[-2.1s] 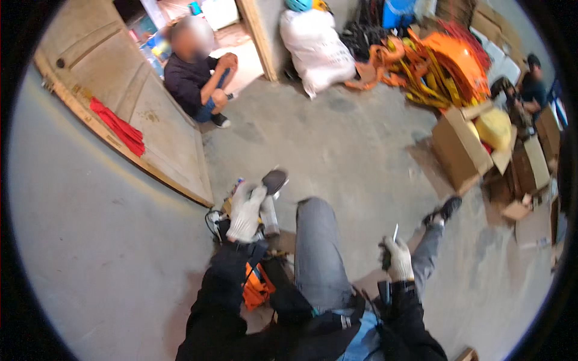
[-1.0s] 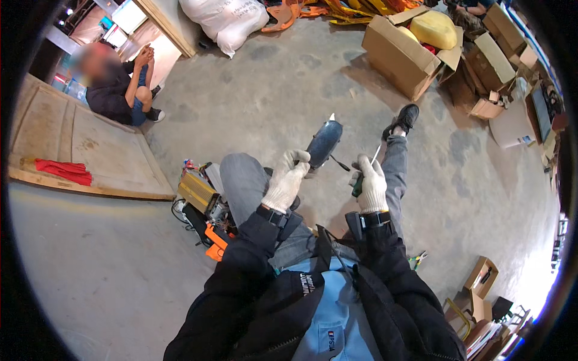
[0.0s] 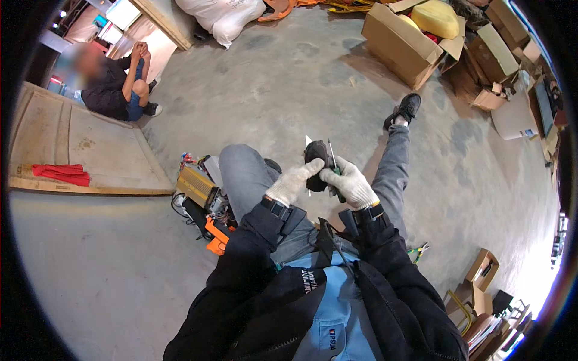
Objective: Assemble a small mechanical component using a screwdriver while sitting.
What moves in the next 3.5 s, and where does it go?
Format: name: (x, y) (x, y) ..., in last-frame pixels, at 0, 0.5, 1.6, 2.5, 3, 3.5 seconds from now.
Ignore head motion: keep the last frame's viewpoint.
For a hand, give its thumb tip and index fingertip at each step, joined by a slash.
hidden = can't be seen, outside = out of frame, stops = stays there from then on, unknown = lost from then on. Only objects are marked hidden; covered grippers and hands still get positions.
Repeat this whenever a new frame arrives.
dark oval plastic component: (316, 164) (319, 164) (316, 165) (295, 164) (295, 172) (309, 179)
green-handled screwdriver: (336, 168) (339, 175) (445, 184) (412, 241) (371, 249) hidden
left hand: (318, 162)/(325, 161) (324, 157)/(329, 155) (306, 146)/(321, 152) (293, 144)/(306, 149) (293, 149)/(296, 153) (301, 160)/(312, 168)
right hand: (322, 172)/(323, 170) (327, 173)/(325, 171) (451, 171)/(447, 169) (416, 230)/(416, 230) (373, 243)/(373, 243) (376, 234)/(379, 236)

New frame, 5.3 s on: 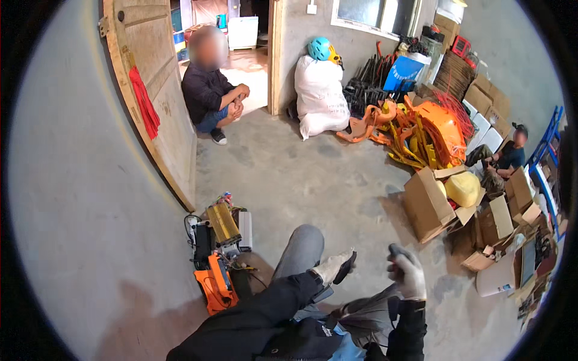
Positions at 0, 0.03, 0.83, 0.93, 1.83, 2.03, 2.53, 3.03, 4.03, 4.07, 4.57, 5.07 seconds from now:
dark oval plastic component: (345, 267) (344, 267) (337, 280) (337, 282) (338, 275) (332, 273) (326, 272) (320, 273) (326, 272) (326, 272) (330, 274) (336, 273)
black and red screwdriver: (396, 252) (389, 252) (371, 288) (369, 292) (383, 263) (365, 278) (357, 297) (350, 295) (367, 295) stops
left hand: (351, 250)/(355, 261) (350, 251)/(355, 261) (345, 261)/(338, 276) (343, 263)/(339, 276) (344, 258)/(348, 272) (337, 255)/(342, 268) (330, 252)/(338, 261) (321, 250)/(334, 259) (330, 252)/(337, 260) (330, 252)/(338, 260) (334, 254)/(341, 261) (343, 253)/(347, 265)
right hand: (400, 260)/(395, 253) (393, 259)/(389, 252) (385, 286)/(377, 285) (384, 291)/(376, 291) (388, 268)/(386, 265) (373, 285)/(369, 281) (365, 300)/(358, 297) (358, 305)/(353, 296) (375, 297)/(365, 297) stops

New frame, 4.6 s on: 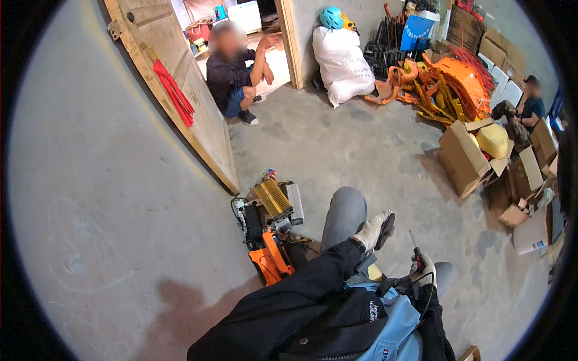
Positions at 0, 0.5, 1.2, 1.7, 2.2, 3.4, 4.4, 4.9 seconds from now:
dark oval plastic component: (386, 231) (392, 229) (386, 231) (386, 233) (370, 222) (374, 229) stops
black and red screwdriver: (417, 254) (418, 253) (420, 252) (419, 256) (419, 248) (410, 244) stops
left hand: (388, 210)/(395, 217) (397, 208)/(402, 220) (394, 210)/(394, 224) (393, 212)/(393, 227) (376, 204)/(381, 217) (378, 204)/(388, 213) (387, 206)/(392, 215) (378, 207)/(386, 216)
right hand: (424, 253)/(417, 255) (427, 252)/(419, 253) (427, 252)/(418, 256) (427, 254)/(419, 256) (424, 253)/(418, 251) (419, 251)/(415, 244) stops

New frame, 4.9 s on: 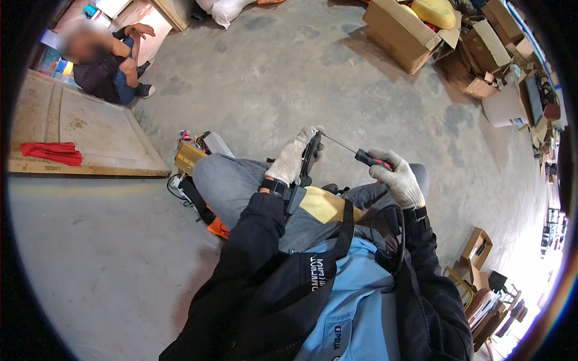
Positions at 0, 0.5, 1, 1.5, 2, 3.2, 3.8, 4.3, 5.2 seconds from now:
black and red screwdriver: (362, 156) (363, 155) (362, 160) (362, 159) (359, 164) (359, 168) stops
left hand: (305, 127)/(322, 132) (307, 125)/(322, 130) (312, 131)/(323, 134) (315, 132)/(323, 134) (317, 134)/(324, 139) (318, 138)/(327, 142) stops
right hand: (374, 171)/(370, 156) (375, 167)/(371, 153) (378, 162)/(367, 160) (377, 159)/(366, 159) (372, 165)/(366, 174) (372, 172)/(365, 179) stops

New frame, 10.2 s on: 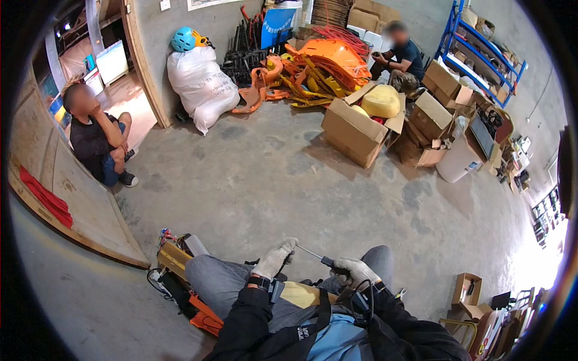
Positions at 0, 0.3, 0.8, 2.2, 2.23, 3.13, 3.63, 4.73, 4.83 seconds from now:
black and red screwdriver: (326, 261) (326, 261) hidden (341, 256) (340, 255) (335, 256) (331, 258) stops
left hand: (292, 241)/(297, 245) (292, 241)/(297, 245) (292, 241)/(297, 245) (303, 244)/(303, 245) (305, 239)/(306, 244) (298, 241)/(297, 242) stops

